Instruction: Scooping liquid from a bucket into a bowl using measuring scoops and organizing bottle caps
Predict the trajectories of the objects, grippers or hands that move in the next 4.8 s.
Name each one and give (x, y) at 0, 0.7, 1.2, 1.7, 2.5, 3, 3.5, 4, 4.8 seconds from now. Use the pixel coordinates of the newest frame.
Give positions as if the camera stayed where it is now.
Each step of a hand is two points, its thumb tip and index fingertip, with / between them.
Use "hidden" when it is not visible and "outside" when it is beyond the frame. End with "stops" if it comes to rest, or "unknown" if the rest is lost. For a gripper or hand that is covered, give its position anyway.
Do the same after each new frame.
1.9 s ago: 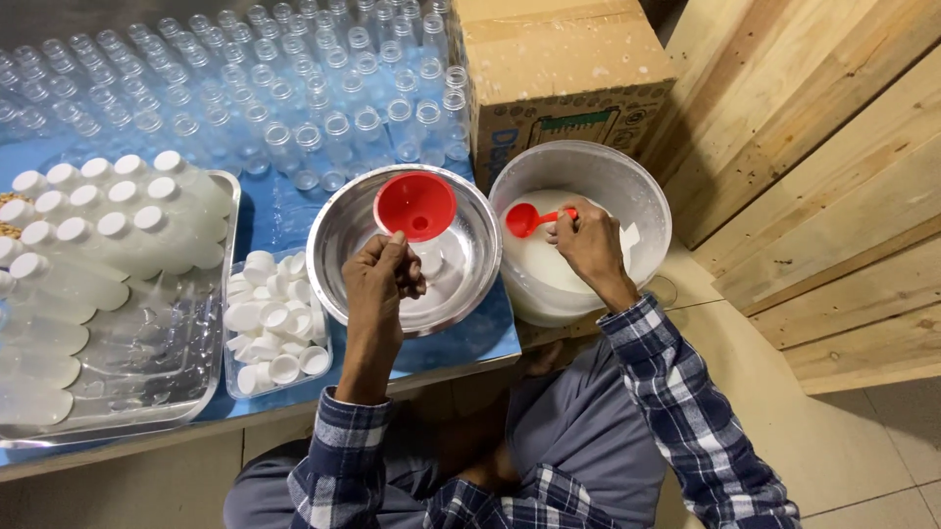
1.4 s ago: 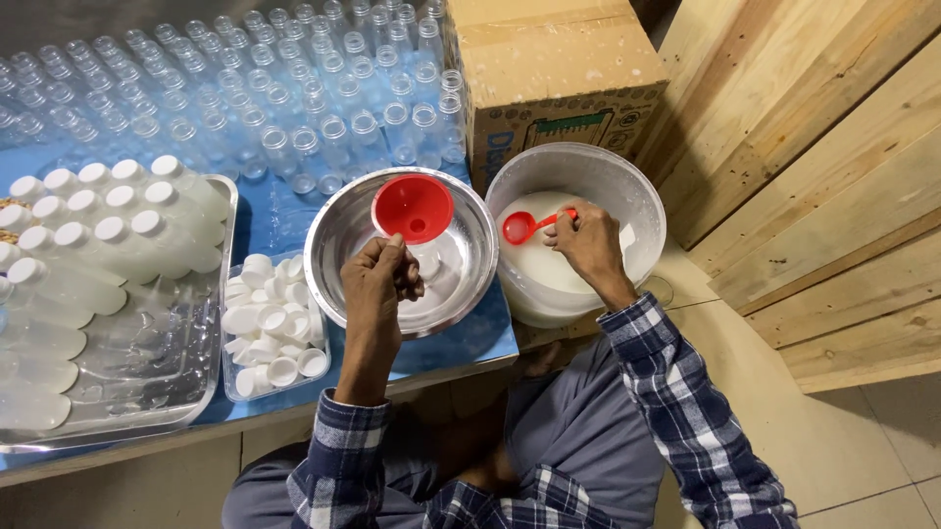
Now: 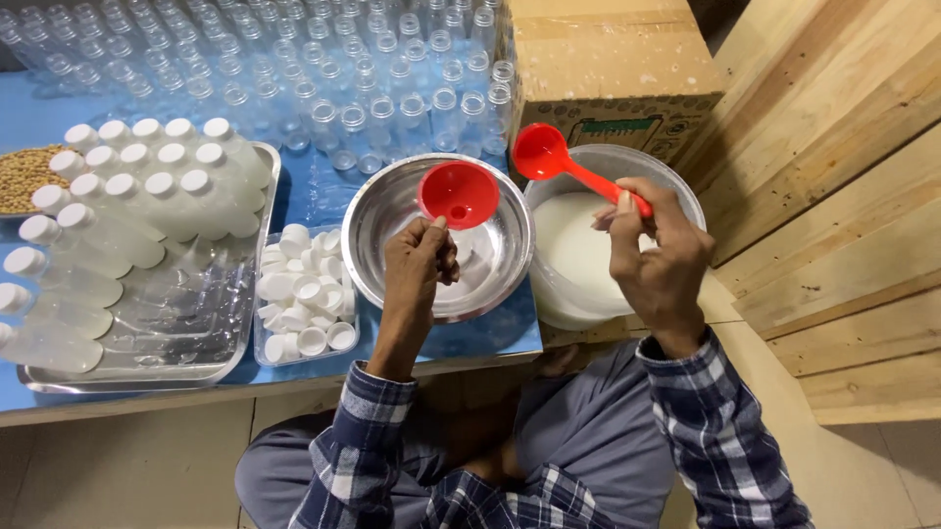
red plastic ladle scoop: (568, 166) (581, 220) (583, 216) (528, 169) (584, 214) (581, 221) (587, 173) (488, 202) (585, 221)
right hand: (627, 194)/(613, 182) (603, 217)/(597, 213) (628, 210)/(617, 209) (585, 189)/(576, 167) (610, 214)/(605, 214) (611, 217)/(602, 216) (676, 163)/(655, 165) (528, 246)/(516, 231) (611, 218)/(606, 221)

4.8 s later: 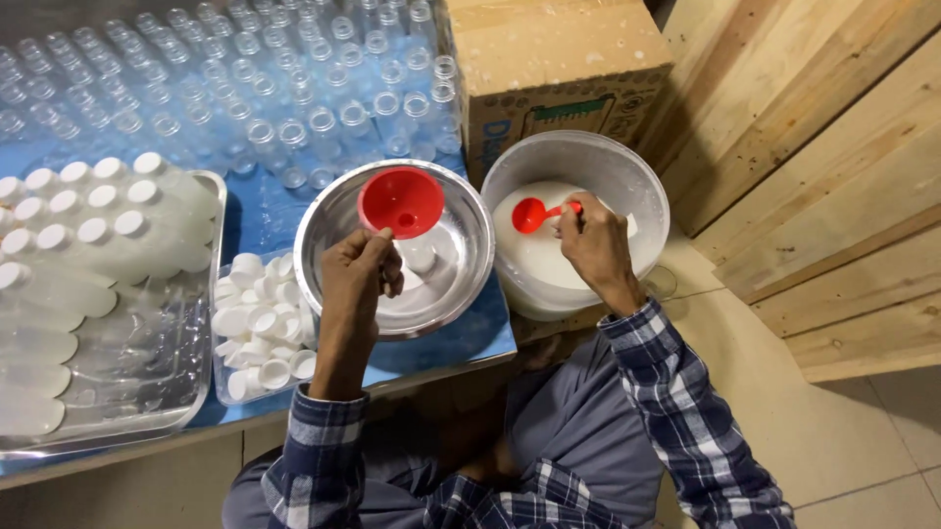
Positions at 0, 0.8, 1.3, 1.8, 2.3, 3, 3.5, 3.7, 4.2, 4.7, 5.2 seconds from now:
red plastic ladle scoop: (541, 213) (536, 217) (543, 198) (429, 190) (523, 174) (535, 212) (536, 213) (538, 212) (551, 194) (443, 182) (457, 181)
right hand: (567, 208)/(562, 211) (564, 211)/(556, 212) (597, 189)/(583, 191) (486, 226)/(468, 205) (582, 184)/(571, 179) (561, 208)/(556, 207) (563, 210)/(556, 206) (565, 207)/(559, 206) (596, 186)/(583, 185) (495, 195)/(487, 181) (532, 200)/(522, 189)

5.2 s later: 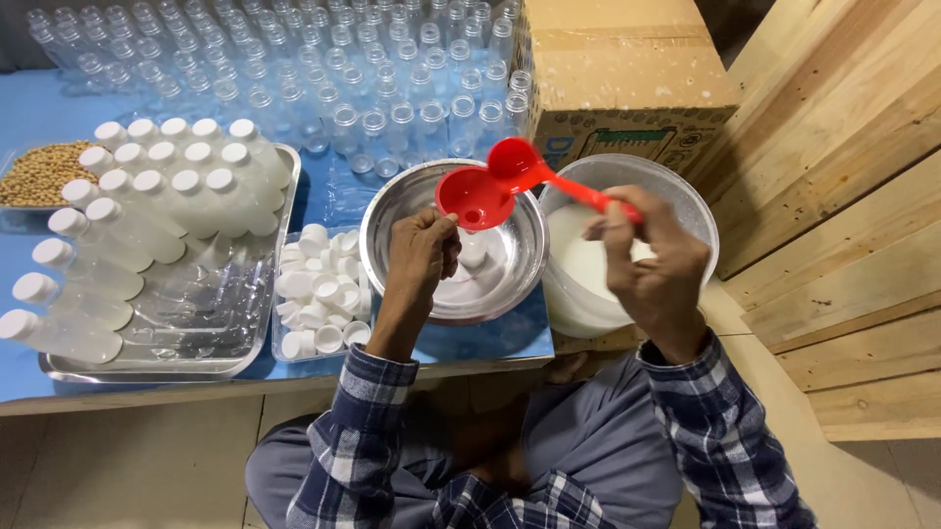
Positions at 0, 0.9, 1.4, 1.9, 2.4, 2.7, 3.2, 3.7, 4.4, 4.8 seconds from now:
red plastic ladle scoop: (545, 175) (592, 228) (591, 228) (604, 177) (510, 189) (552, 175) (595, 222) (594, 227) (597, 170) (509, 193)
right hand: (616, 202)/(606, 191) (619, 225)/(612, 227) (625, 227)/(616, 228) (688, 172)/(668, 171) (551, 232)/(538, 220) (624, 212)/(616, 197) (621, 222)/(617, 219) (618, 225)/(611, 222) (687, 164)/(665, 166) (547, 232)/(540, 217)

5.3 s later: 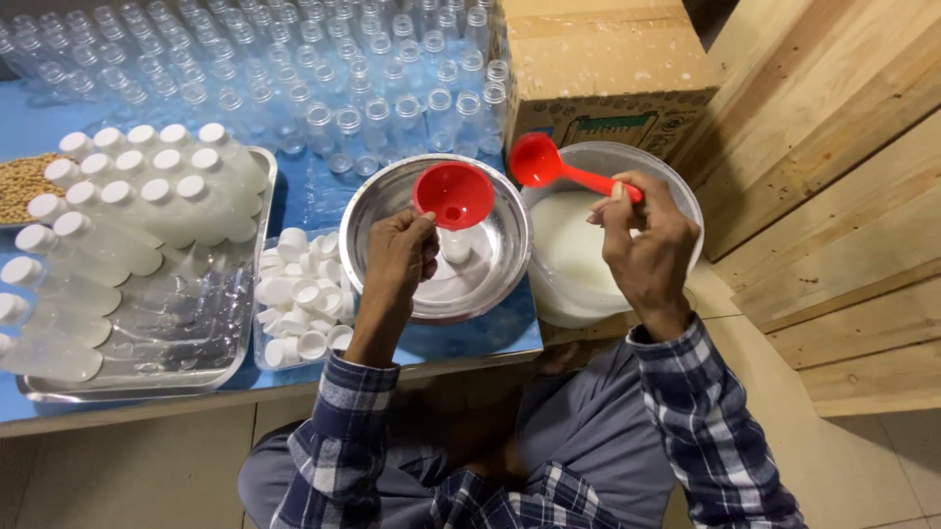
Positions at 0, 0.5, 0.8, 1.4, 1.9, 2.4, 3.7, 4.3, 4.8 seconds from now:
red plastic ladle scoop: (563, 172) (569, 218) (568, 216) (572, 218) (575, 166) (481, 205) (480, 212) (472, 207) (578, 201)
right hand: (620, 186)/(612, 180) (599, 218)/(592, 215) (597, 217)/(590, 214) (607, 213)/(597, 211) (661, 160)/(642, 163) (508, 243)/(502, 222) (502, 255)/(492, 238) (496, 258)/(487, 240) (609, 197)/(606, 195)

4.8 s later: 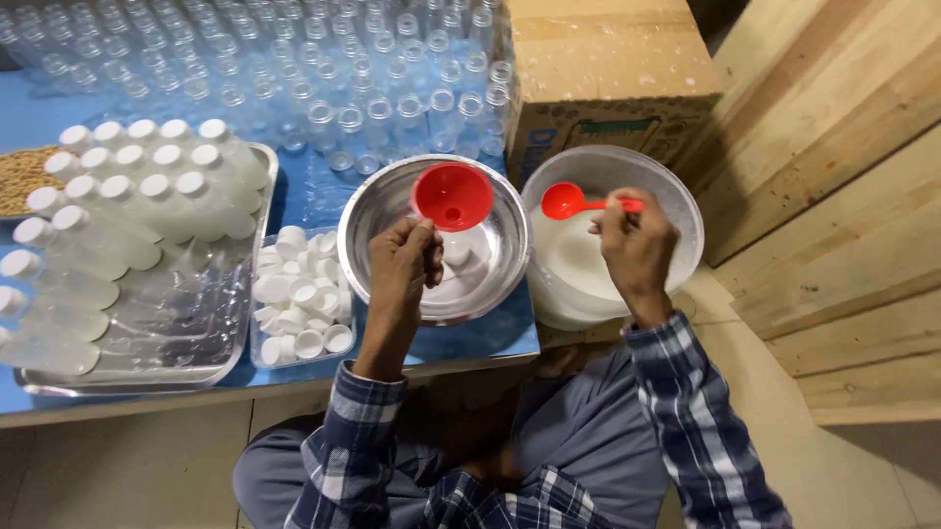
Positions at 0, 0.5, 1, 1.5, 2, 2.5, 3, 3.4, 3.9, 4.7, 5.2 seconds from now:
red plastic ladle scoop: (581, 204) (570, 220) (570, 218) (553, 175) (474, 211) (575, 214) (571, 226) (581, 220) (593, 215) (503, 182) (529, 177)
right hand: (612, 202)/(609, 199) (583, 216)/(582, 213) (591, 208)/(591, 210) (612, 173)/(607, 170) (504, 254)/(485, 237) (604, 205)/(599, 207) (585, 222)/(582, 218) (605, 212)/(600, 215) (607, 213)/(605, 211) (530, 216)/(530, 192) (575, 219)/(566, 195)

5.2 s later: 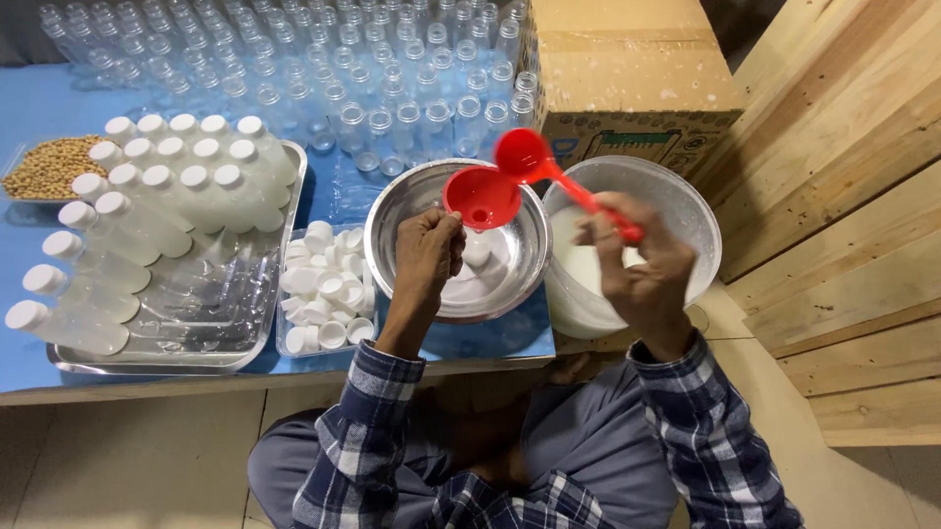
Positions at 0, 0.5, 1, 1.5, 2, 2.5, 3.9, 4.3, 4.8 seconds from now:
red plastic ladle scoop: (554, 173) (591, 227) (587, 227) (596, 212) (539, 171) (536, 177) (600, 216) (574, 176) (520, 195)
right hand: (598, 215)/(590, 192) (611, 219)/(609, 219) (604, 224)/(601, 220) (631, 203)/(626, 206) (569, 199)/(572, 181) (574, 224)/(569, 208) (634, 211)/(627, 211) (639, 178)/(627, 174) (558, 242)/(548, 222)

